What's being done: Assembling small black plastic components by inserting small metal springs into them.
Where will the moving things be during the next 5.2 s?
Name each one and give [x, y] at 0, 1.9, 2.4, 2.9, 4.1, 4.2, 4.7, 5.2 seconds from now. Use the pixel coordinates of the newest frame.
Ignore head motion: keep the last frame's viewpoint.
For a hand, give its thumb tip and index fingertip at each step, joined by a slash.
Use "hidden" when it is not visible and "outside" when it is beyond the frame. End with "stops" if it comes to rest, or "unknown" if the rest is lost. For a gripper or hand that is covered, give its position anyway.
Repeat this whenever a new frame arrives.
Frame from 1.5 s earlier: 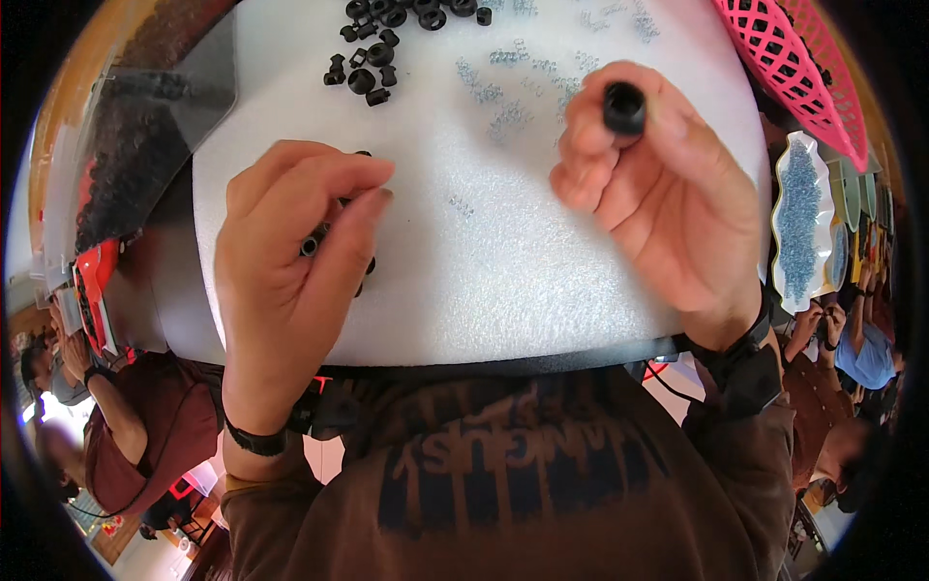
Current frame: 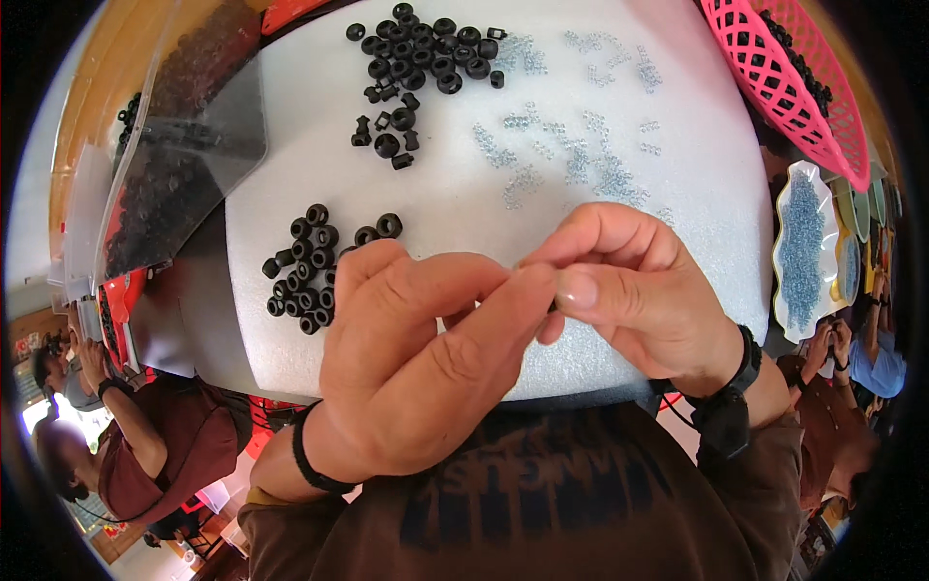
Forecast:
black round plastic shell: [553, 302] [557, 277] [556, 272] [550, 281] [554, 257] [556, 259] [548, 268] [564, 271]
small black plastic plunger: [402, 161] [526, 280] [551, 275] [548, 285] [544, 250] [547, 253] [538, 262] [560, 245]
left hand: [498, 308]/[533, 278] [482, 292]/[501, 249] [493, 292]/[519, 254] [479, 300]/[513, 260] [507, 270]/[509, 224] [505, 279]/[512, 229] [494, 278]/[523, 222] [516, 284]/[541, 219]
right hand: [576, 279]/[538, 259] [602, 247]/[545, 232] [593, 263]/[557, 242] [571, 309]/[568, 259] [577, 277]/[577, 241] [580, 277]/[586, 241] [580, 275]/[580, 249] [601, 243]/[563, 228]

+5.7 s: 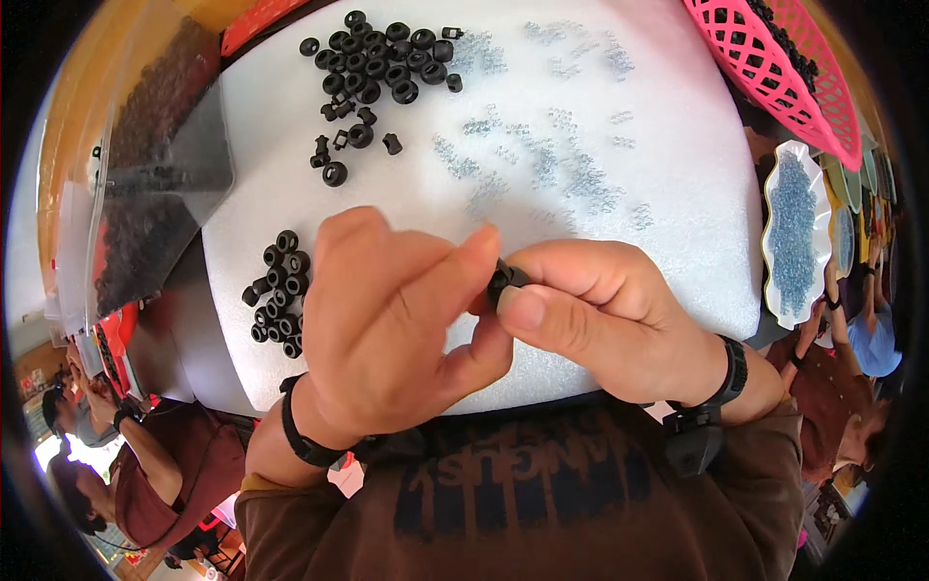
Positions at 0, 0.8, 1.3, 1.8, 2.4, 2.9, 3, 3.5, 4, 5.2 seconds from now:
black round plastic shell: [509, 285] [514, 301] [518, 296] [517, 296] [512, 297] [511, 313] [511, 312] [518, 310] [524, 293] [485, 311]
small black plastic plunger: [498, 276] [497, 297] [494, 287] [500, 293] [497, 295] [496, 311] [497, 310] [504, 306] [510, 292] hidden
left hand: [461, 287]/[491, 239] [454, 304]/[477, 264] [468, 309]/[478, 254] [455, 311]/[485, 263] [477, 298]/[487, 245] [477, 317]/[497, 261] [481, 317]/[491, 257] [483, 315]/[482, 253] [484, 303]/[498, 237] [485, 313]/[435, 319]
right hand: [520, 303]/[508, 339] [507, 334]/[502, 293] [509, 329]/[518, 294] [508, 322]/[517, 291] [514, 328]/[504, 295] [514, 349]/[497, 321] [518, 353]/[494, 319] [522, 348]/[497, 311] [524, 325]/[500, 299] [505, 321]/[469, 338]

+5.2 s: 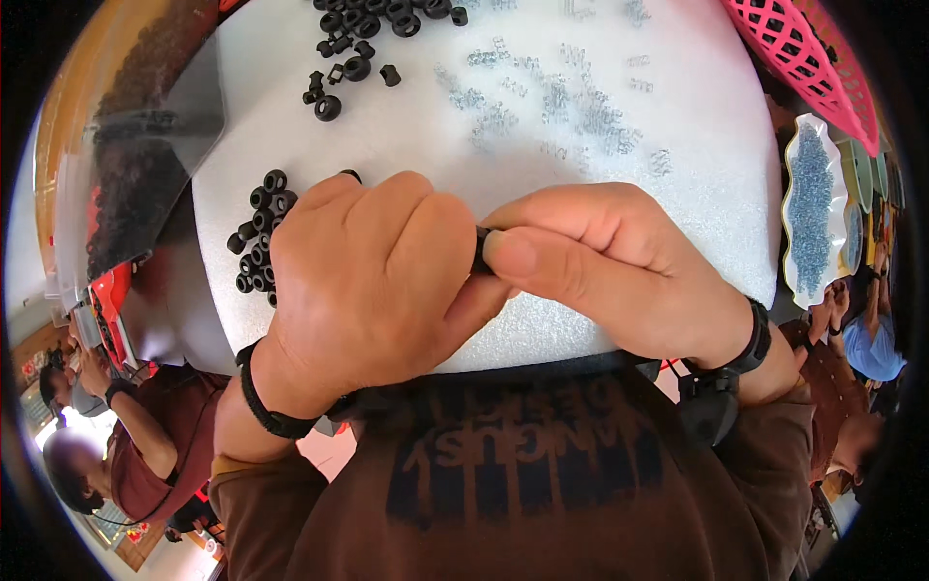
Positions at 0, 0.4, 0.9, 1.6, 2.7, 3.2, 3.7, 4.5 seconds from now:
black round plastic shell: [486, 250] [478, 250] [474, 264] [499, 263] [481, 292] [472, 324] [475, 297] [483, 340]
small black plastic plunger: hidden hidden [458, 242] [475, 264] hidden hidden hidden [468, 339]
left hand: [485, 257]/[427, 257] [474, 258]/[432, 254] [438, 300]/[409, 257] [435, 277]/[413, 253] [463, 313]/[417, 279] [458, 338]/[410, 324] [452, 314]/[421, 295] [454, 343]/[396, 338]
right hand: [510, 255]/[467, 280] [511, 252]/[465, 278] [503, 265]/[465, 292] [495, 295]/[492, 260] [499, 301]/[488, 320] [485, 338]/[497, 338] [489, 315]/[501, 323] [490, 379]/[476, 337]

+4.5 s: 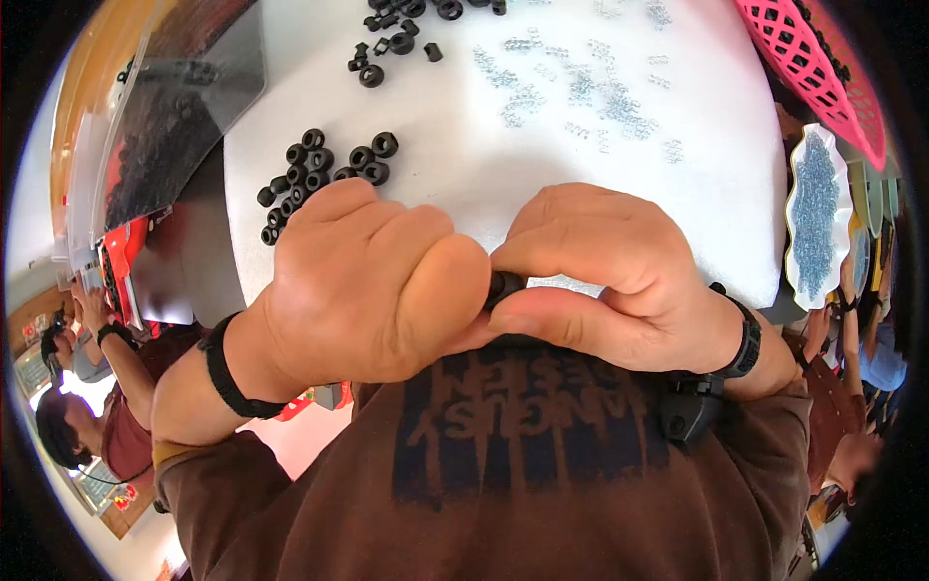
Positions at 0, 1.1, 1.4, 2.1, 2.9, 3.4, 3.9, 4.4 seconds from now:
black round plastic shell: [505, 289] [619, 349] [633, 314] [541, 369] hidden hidden [518, 345] [550, 325]
left hand: [475, 298]/[424, 282] [604, 345]/[551, 344] [596, 323]/[583, 306] [525, 384]/[479, 358] [500, 381]/[457, 365] [493, 382]/[441, 377] [513, 354]/[444, 328] [551, 358]/[478, 317]
right hand: [511, 322]/[501, 281] [630, 379]/[633, 334] [686, 323]/[644, 334] [570, 365]/[523, 373] [525, 394]/[528, 406] [519, 404]/[548, 410] [547, 358]/[511, 353] [578, 300]/[525, 321]

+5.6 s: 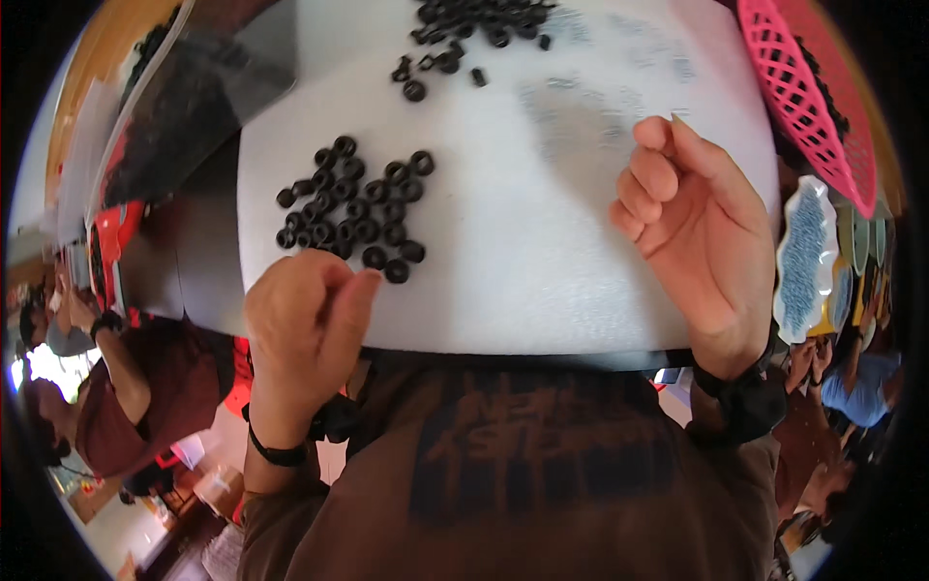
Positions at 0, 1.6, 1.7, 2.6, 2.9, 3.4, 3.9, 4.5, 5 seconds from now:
black round plastic shell: [415, 90] [526, 171] [533, 168] [589, 223] [570, 267] [567, 295] [589, 220] [611, 185] [627, 206]
small metal spring: hidden hidden hidden hidden hidden hidden [551, 166] [583, 179] [598, 193]
left hand: [372, 278]/[348, 293] [500, 210]/[498, 149] [516, 218]/[512, 156] [538, 254]/[556, 210] [479, 177]/[487, 148] [511, 174]/[515, 158] [517, 175]/[531, 150] [548, 183]/[554, 162] [569, 193]/[566, 176]
right hand: [694, 125]/[650, 128] [577, 204]/[551, 134] [585, 214]/[560, 130] [596, 265]/[588, 205] [574, 294]/[576, 268] [570, 317]/[584, 292] [585, 256]/[585, 212] [608, 212]/[582, 175] [597, 231]/[593, 198]

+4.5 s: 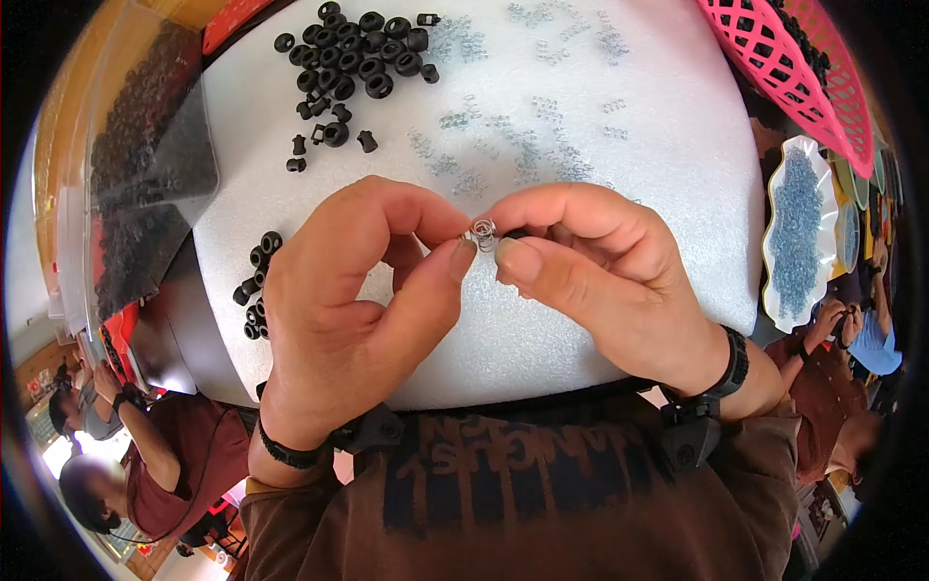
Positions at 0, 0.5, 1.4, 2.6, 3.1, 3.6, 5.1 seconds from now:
black round plastic shell: [515, 237] [539, 258] [541, 256] [545, 254] [537, 263] [544, 252] [540, 253]
small metal spring: [483, 235] [502, 248] [500, 251] [499, 246] [498, 260] [487, 256] [510, 262]
left hand: [444, 249]/[443, 227] [465, 260]/[456, 243] [473, 278]/[473, 242] [473, 274]/[478, 240] [474, 249]/[474, 243] [448, 223]/[435, 211] [448, 273]/[470, 226]
right hand: [517, 269]/[483, 228] [511, 290]/[496, 256] [525, 265]/[529, 252] [524, 263]/[524, 251] [512, 270]/[517, 262] [521, 269]/[521, 259] [582, 181]/[520, 212]

